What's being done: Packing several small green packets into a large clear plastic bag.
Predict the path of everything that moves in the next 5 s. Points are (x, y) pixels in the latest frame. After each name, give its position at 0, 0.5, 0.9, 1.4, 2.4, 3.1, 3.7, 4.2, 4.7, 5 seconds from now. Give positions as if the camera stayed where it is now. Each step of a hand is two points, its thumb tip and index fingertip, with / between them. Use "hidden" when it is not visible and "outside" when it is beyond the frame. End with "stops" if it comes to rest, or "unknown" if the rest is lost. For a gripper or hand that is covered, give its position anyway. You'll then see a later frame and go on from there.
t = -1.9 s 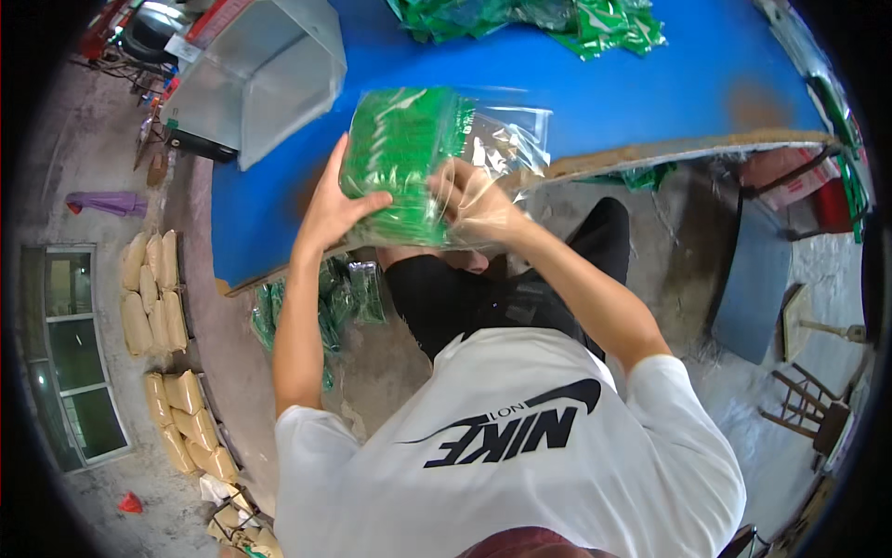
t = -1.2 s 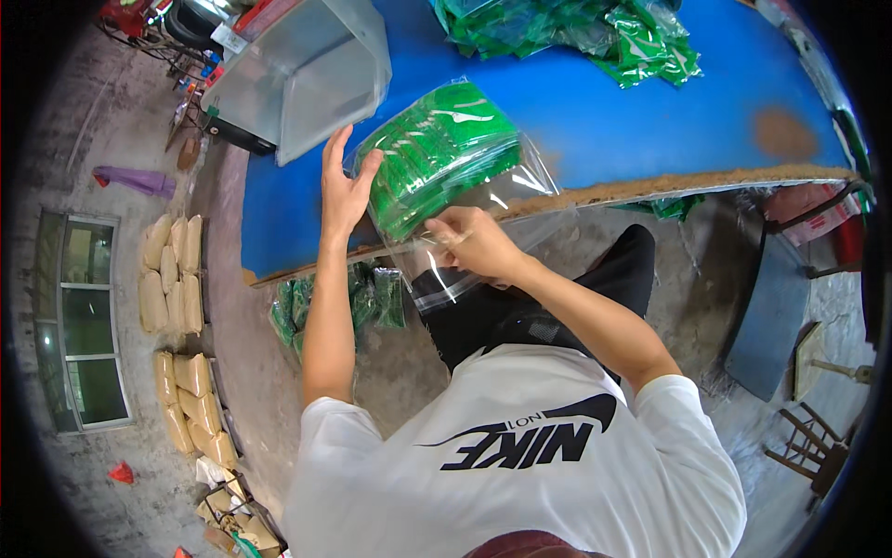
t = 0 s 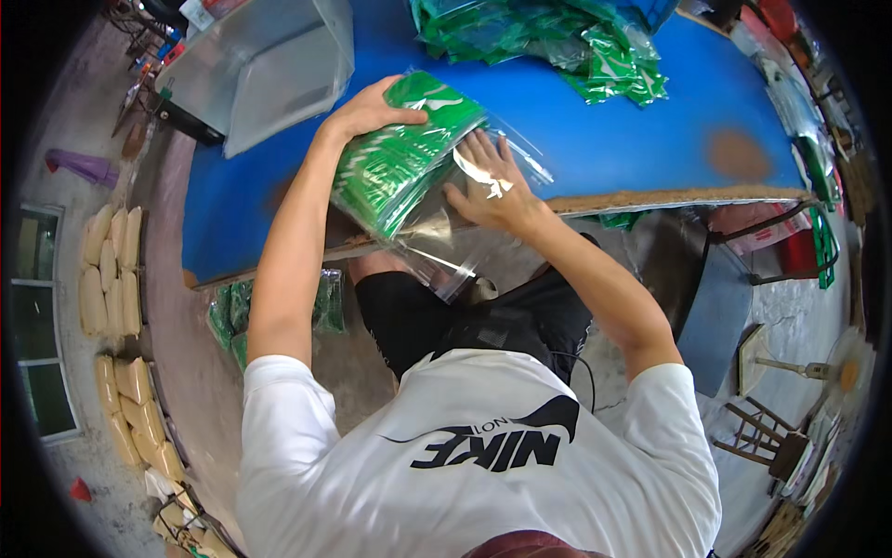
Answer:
clear plastic bag of green packets: (415, 163) (427, 162) (430, 160) (420, 166) (442, 157) (431, 167) (433, 168) (428, 156) (413, 134) (405, 134)
thin clear peel-off strip: hidden hidden hidden (384, 274) (690, 334) hidden hidden hidden hidden hidden
left hand: (427, 119)/(417, 86) (435, 129)/(410, 81) (402, 140)/(373, 99) (370, 284)/(353, 272) (402, 147)/(361, 120) (343, 214)/(344, 200) (361, 260)/(367, 252) (329, 223)/(329, 222) (265, 113)/(277, 113) (273, 117)/(283, 101)
right hand: (449, 184)/(462, 136) (426, 237)/(423, 200) (437, 236)/(440, 205) (384, 283)/(379, 272) (708, 365)/(700, 365) (593, 219)/(587, 197) (546, 232)/(533, 220) (549, 176)/(547, 165) (526, 34)/(527, 41) (510, 41)/(510, 42)

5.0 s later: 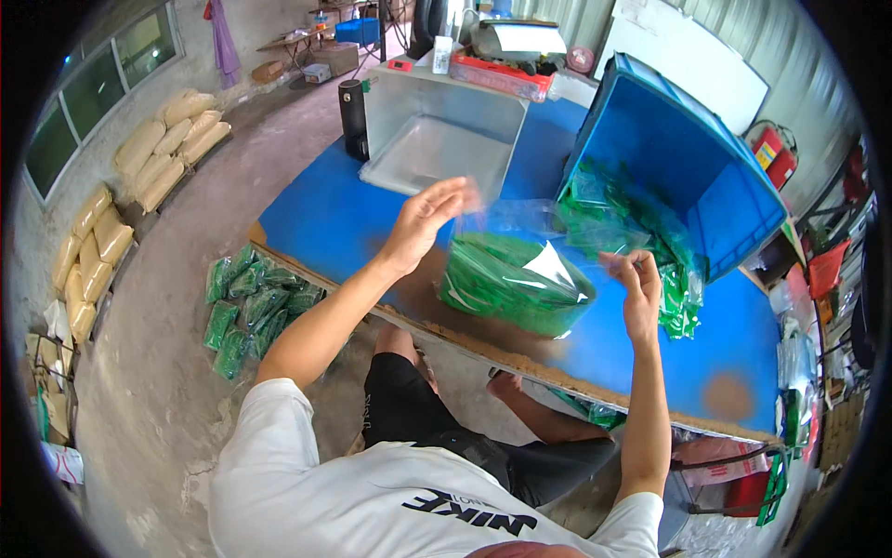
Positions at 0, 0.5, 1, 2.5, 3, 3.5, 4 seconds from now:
clear plastic bag of green packets: (517, 276) (520, 279) (513, 273) (538, 274) (512, 315) (504, 312) (499, 322)
left hand: (452, 196)/(462, 189) (466, 211)/(471, 205) (474, 202)/(475, 202) (464, 170)/(466, 185) (422, 269)/(419, 281) (426, 275)/(424, 285) (478, 263)/(457, 229)
right hand: (624, 258)/(622, 258) (630, 253)/(614, 256) (626, 253)/(616, 256) (636, 248)/(618, 254) (569, 333)/(560, 354) (561, 326)/(554, 347) (546, 295)/(576, 281)

